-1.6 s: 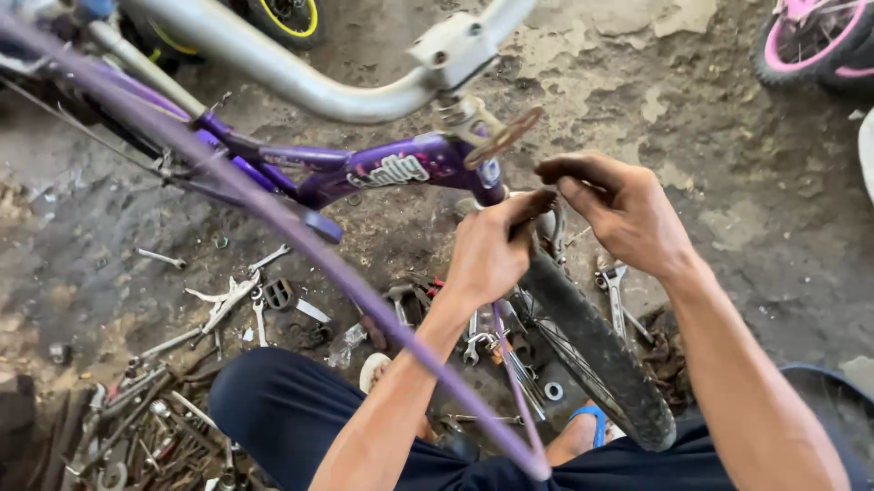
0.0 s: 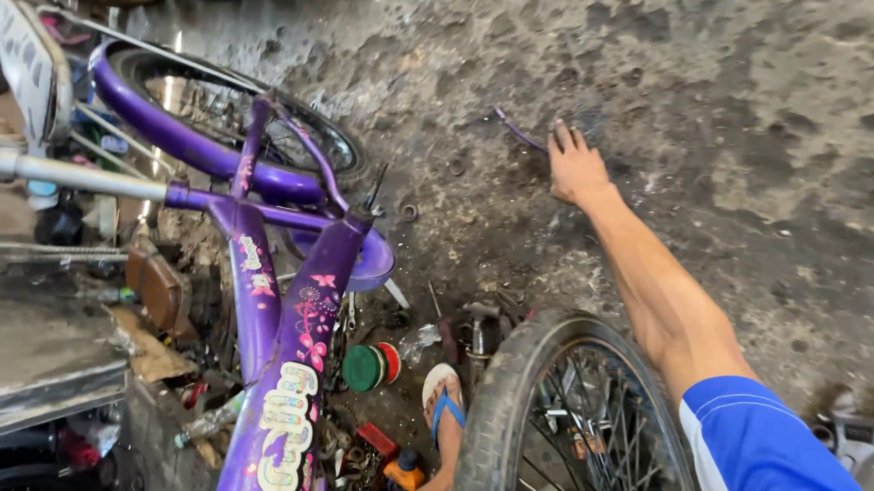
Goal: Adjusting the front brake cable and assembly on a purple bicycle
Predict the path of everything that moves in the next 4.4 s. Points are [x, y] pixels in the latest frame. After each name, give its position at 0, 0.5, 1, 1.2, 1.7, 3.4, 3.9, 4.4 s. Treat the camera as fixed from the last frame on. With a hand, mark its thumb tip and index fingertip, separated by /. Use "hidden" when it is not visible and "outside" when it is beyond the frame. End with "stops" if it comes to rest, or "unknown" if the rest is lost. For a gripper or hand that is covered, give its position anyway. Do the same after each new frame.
purple bicycle: hidden hidden [276, 369] [252, 375] [284, 311] hidden [525, 119] [368, 230]
right hand: [560, 186]/[555, 137] [609, 145]/[607, 138] outside/[870, 330] outside outside [562, 288]/[557, 275] [552, 328]/[561, 313] outside

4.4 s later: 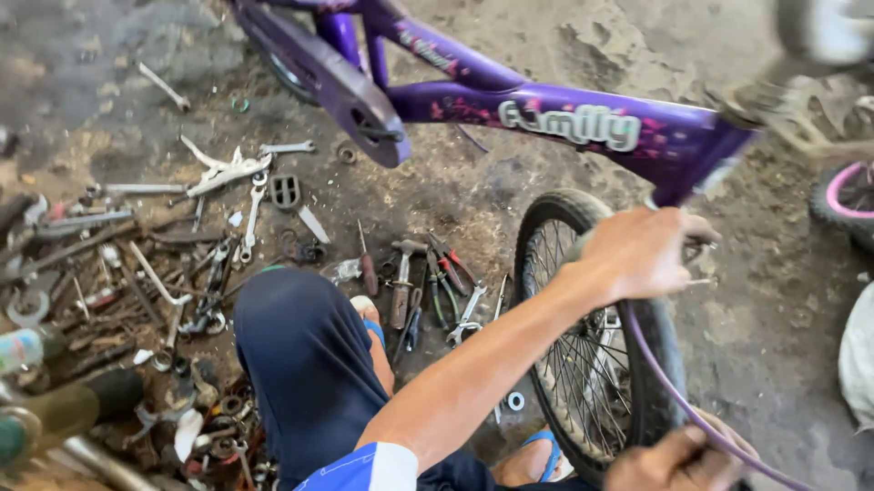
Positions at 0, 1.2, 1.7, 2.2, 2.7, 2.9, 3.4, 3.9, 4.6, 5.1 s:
purple bicycle: [567, 125] [607, 152] [604, 150] [610, 149] [613, 147] [623, 149] [591, 132] [565, 121] [564, 128] [560, 132]
purple brake cable: [690, 409] [690, 409] [690, 409] [690, 409] [690, 409] [690, 409] [690, 409] [633, 467] [612, 461] [478, 469]
small metal cable clamp bolt: hidden [706, 252] [696, 248] [699, 244] [701, 291] [702, 290] hidden hidden hidden hidden
left hand: [701, 276]/[712, 241] [682, 270]/[729, 241] [693, 269]/[720, 238] [712, 252]/[722, 242] [722, 241]/[721, 248] [734, 243]/[734, 252] [722, 224]/[727, 240] [591, 295]/[582, 230] [610, 304]/[616, 283] [584, 286]/[595, 284]
right hand: [687, 424]/[676, 415] [718, 261]/[712, 247] [692, 250]/[700, 239] [709, 252]/[713, 238] [696, 308]/[717, 288] [699, 300]/[708, 280] [703, 279]/[700, 279] [700, 279]/[695, 284] [689, 268]/[682, 271] [695, 268]/[688, 272]

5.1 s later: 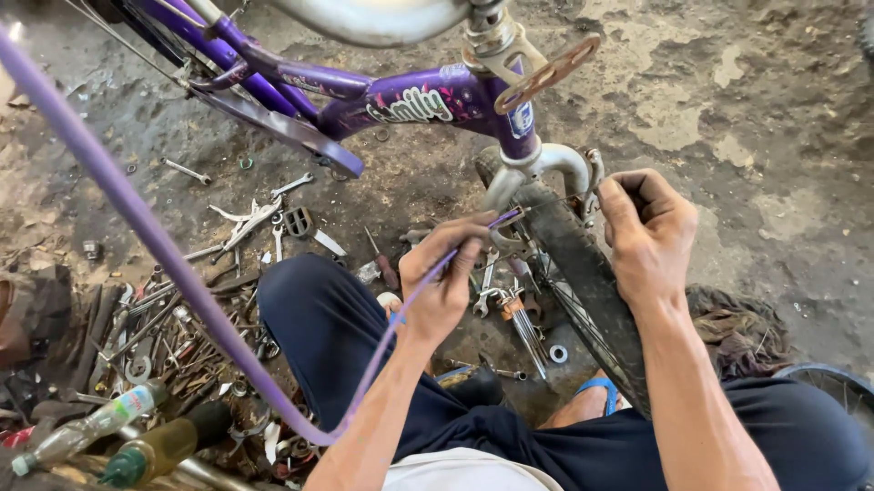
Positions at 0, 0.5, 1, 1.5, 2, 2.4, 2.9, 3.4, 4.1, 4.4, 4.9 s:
purple bicycle: [410, 105] [393, 108] [402, 107] [422, 100] [428, 94] [425, 95] [427, 89] [456, 70] [484, 57] [476, 51] [440, 62]
purple brake cable: [348, 416] [325, 391] [331, 402] [344, 399] [433, 446] [454, 441] [465, 447] [546, 302] [526, 309] [517, 313] [502, 318]
left hand: [482, 237]/[493, 231] [469, 235]/[483, 227] [478, 239]/[489, 230] [490, 227]/[503, 226] [571, 218]/[613, 179] [594, 209]/[606, 154] [586, 184]/[605, 173] [575, 190]/[594, 170] [541, 191]/[548, 190] [542, 197]/[560, 182] [568, 182]/[590, 165]
right hand: [605, 184]/[601, 190] [596, 207]/[599, 186] [632, 200]/[623, 196] [606, 196]/[604, 209] [631, 182]/[617, 206] [612, 161]/[624, 188] [712, 165]/[691, 182] [643, 214]/[640, 215] [556, 245]/[568, 244] [585, 224]/[584, 226] [694, 92]/[669, 85]

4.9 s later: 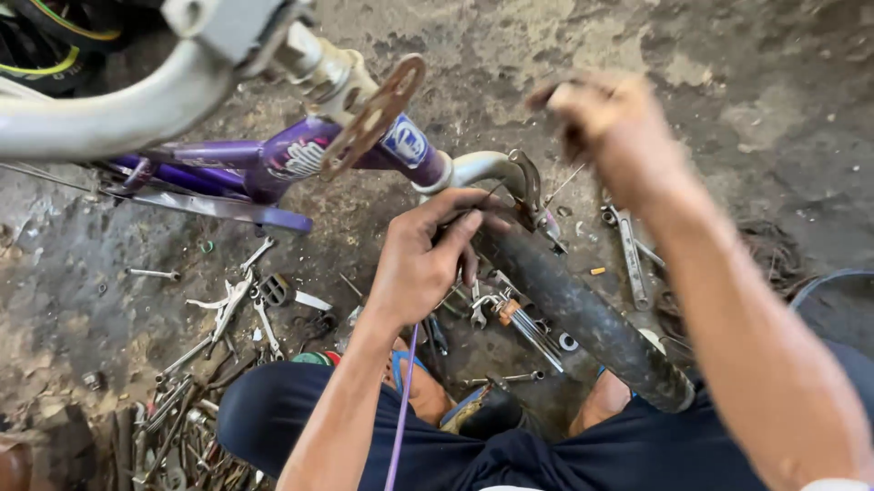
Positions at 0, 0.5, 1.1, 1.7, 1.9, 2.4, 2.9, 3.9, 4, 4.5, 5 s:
purple bicycle: [303, 157] [286, 183] [275, 182] [273, 181] [273, 181] [267, 182] stops
purple brake cable: [396, 443] outside outside outside outside outside outside outside outside outside outside
small metal cable clamp bolt: hidden [505, 194] [495, 194] [493, 196] [490, 197] [488, 196] [481, 201] stops
left hand: [474, 225]/[491, 201] [457, 233]/[477, 212] [451, 236]/[470, 217] [450, 234]/[468, 215] [450, 234]/[467, 215] [446, 234]/[465, 215] [443, 232]/[461, 205] stops
right hand: [574, 90]/[549, 91] [523, 189]/[507, 176] [506, 192]/[498, 178] [502, 193]/[491, 180] [500, 194]/[490, 181] [500, 197]/[493, 183] [491, 202]/[489, 188] [488, 193]/[483, 180] [488, 193]/[481, 179] [493, 193]/[483, 178] [486, 198]/[479, 183]

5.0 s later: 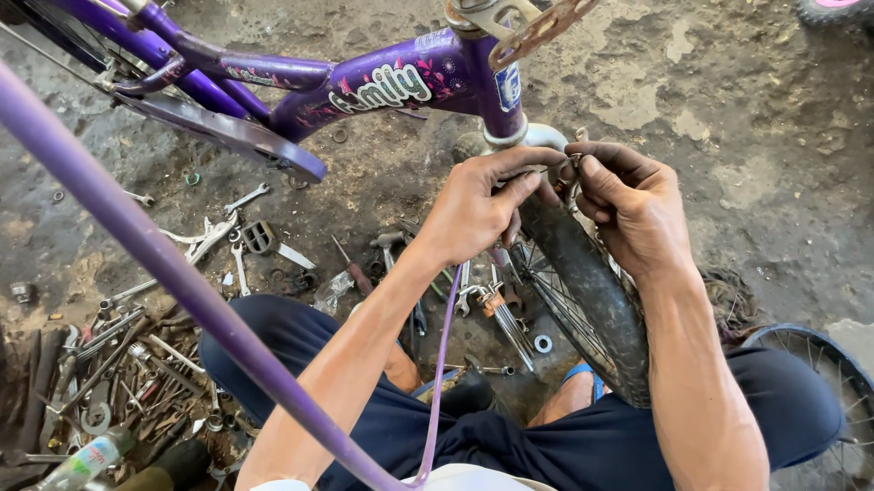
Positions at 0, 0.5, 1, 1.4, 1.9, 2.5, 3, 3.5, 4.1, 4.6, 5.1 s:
purple brake cable: [427, 457] [429, 457] [431, 457] [433, 458] [435, 458] [447, 459] [441, 449] [433, 442] [424, 433] [418, 452] [415, 467]
left hand: [531, 181]/[560, 161] [530, 180]/[560, 158] [530, 180]/[559, 159] [528, 181]/[559, 158] [527, 179]/[558, 157] [536, 175]/[566, 144] [525, 175]/[555, 151] [529, 175]/[556, 155] [541, 175]/[567, 150] [549, 170]/[566, 156] [551, 176]/[561, 165]
right hand: [585, 159]/[575, 147] [584, 164]/[589, 149] [590, 159]/[589, 147] [585, 162]/[583, 149] [585, 162]/[586, 150] [585, 163]/[586, 147] [574, 159]/[573, 150] [575, 154]/[579, 143] [566, 155]/[568, 160] [561, 170]/[575, 154] [563, 174]/[567, 162]

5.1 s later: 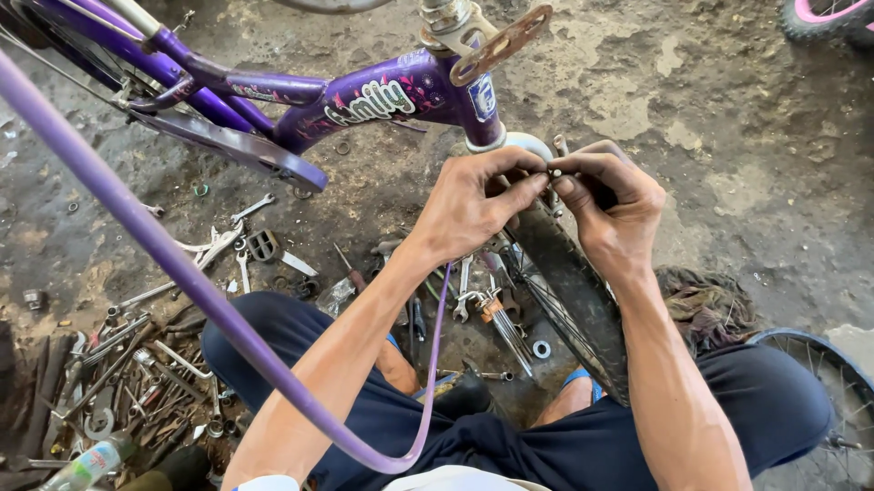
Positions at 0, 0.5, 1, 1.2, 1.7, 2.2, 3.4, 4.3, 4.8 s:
purple brake cable: [404, 464] [403, 468] [402, 471] [406, 467] [423, 461] [454, 472] [510, 427] [535, 410] [533, 409]
small metal cable clamp bolt: [556, 173] [554, 177] [550, 167] [551, 168] [557, 149] stops
left hand: [537, 183]/[547, 173] [538, 184]/[546, 176] [538, 177]/[550, 163] [538, 179]/[551, 156] [534, 169]/[552, 151] [536, 163]/[547, 144] [548, 161]/[551, 150] [540, 159]/[542, 151] [541, 162]/[544, 154]
right hand: [550, 181]/[553, 170] [549, 182]/[554, 169] [545, 181]/[552, 161] [547, 177]/[554, 164] [568, 157]/[568, 139] [558, 166]/[567, 143] [553, 163]/[560, 150] [547, 158]/[556, 154] [551, 157]/[554, 154]

